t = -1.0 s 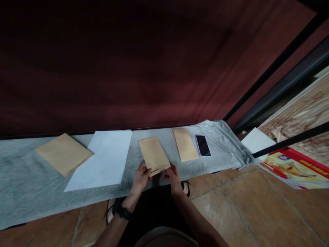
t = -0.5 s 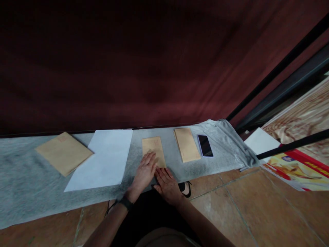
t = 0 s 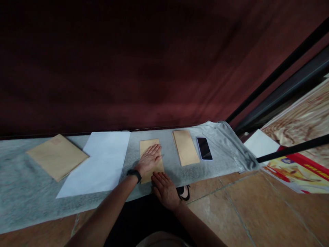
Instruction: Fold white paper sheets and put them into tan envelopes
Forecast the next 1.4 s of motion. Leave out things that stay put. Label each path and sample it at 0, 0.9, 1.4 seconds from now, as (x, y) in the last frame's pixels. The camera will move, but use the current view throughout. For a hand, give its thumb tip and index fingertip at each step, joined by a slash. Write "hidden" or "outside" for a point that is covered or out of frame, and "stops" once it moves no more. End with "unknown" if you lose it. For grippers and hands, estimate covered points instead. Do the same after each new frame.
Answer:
left hand: (160, 158)/(162, 149) (147, 191)/(144, 176) (145, 176)/(140, 168)
right hand: (154, 189)/(151, 177) (158, 189)/(157, 176) (156, 188)/(157, 174)

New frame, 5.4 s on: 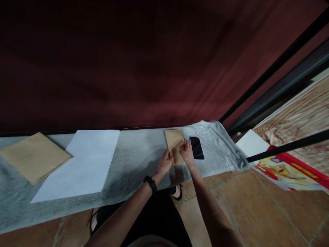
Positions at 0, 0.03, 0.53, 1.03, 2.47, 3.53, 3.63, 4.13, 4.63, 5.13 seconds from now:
white paper sheet: (86, 163) (86, 163) (86, 163) (86, 163) (146, 170) (142, 163) stops
right hand: (182, 147)/(183, 140) (182, 148)/(184, 141) (158, 181)/(155, 169) (159, 180)/(156, 169) (163, 174)/(162, 172) (160, 167)/(160, 161) (160, 167)/(159, 160) (143, 175)/(143, 163) (150, 176)/(156, 163) (143, 161)/(144, 152)

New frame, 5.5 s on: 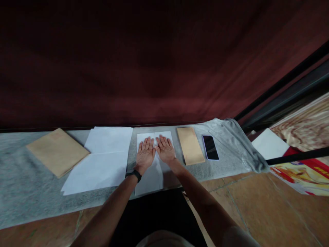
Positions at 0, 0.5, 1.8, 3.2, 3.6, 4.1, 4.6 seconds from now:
left hand: (154, 148)/(152, 140) (151, 150)/(148, 141) (155, 188)/(157, 174) (159, 195)/(158, 176) (159, 193)/(157, 175) (160, 170)/(156, 157) (156, 160)/(155, 150)
right hand: (156, 147)/(157, 139) (162, 143)/(164, 135) (162, 189)/(161, 174) (168, 180)/(169, 167) (171, 177)/(172, 164) (163, 166)/(164, 155) (163, 158)/(163, 149)

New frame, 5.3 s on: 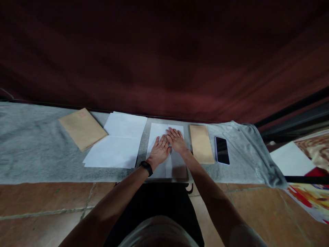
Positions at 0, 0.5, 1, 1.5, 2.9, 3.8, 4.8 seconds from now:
white paper sheet: (167, 149) (167, 149) (167, 149) (167, 149) (163, 165) (164, 158) (164, 156)
left hand: (170, 148)/(170, 139) (170, 148)/(170, 138) (170, 144)/(173, 136) (161, 142)/(159, 133) (139, 192)/(143, 180) (143, 170)/(146, 166) (147, 161)/(147, 150)
right hand: (168, 137)/(167, 131) (170, 133)/(169, 127) (171, 156)/(172, 146) (171, 156)/(172, 146) (183, 184)/(176, 175) (185, 176)/(179, 170) (184, 165)/(183, 157)

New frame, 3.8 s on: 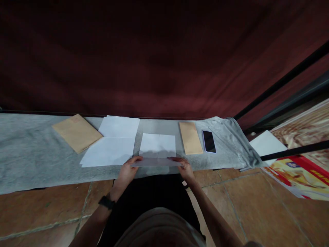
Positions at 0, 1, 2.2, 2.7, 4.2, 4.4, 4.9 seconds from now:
left hand: (138, 164)/(142, 161) (142, 157)/(141, 148) (151, 158)/(146, 148) (142, 156)/(142, 147) (156, 151)/(151, 141) (155, 153)/(151, 143) (156, 165)/(158, 154)
right hand: (177, 166)/(172, 161) (176, 157)/(175, 151) (168, 154)/(172, 144) (157, 157)/(158, 148) (161, 160)/(163, 150) (166, 163)/(170, 152) (165, 164)/(167, 153)

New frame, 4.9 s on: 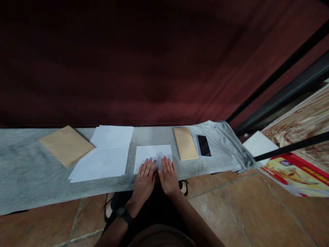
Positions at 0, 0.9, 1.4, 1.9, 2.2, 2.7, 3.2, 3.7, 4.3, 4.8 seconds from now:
white paper sheet: (154, 159) (154, 159) (154, 158) (154, 158) (154, 158) (153, 158) (154, 158) (154, 157) (159, 151) (155, 156)
left hand: (152, 174)/(154, 163) (152, 167)/(152, 156) (154, 159)/(150, 150) (151, 159)/(148, 149) (151, 158)/(147, 149) (157, 173)/(154, 160) (146, 174)/(142, 163) (141, 165)/(135, 158) (149, 164)/(146, 157) (141, 165)/(136, 153)
right hand: (161, 172)/(163, 161) (163, 164)/(161, 156) (161, 153)/(163, 146) (158, 156)/(159, 147) (161, 157)/(165, 147) (161, 157)/(165, 147) (157, 167)/(158, 157) (150, 176)/(154, 161) (171, 153)/(164, 147) (176, 164)/(177, 158)

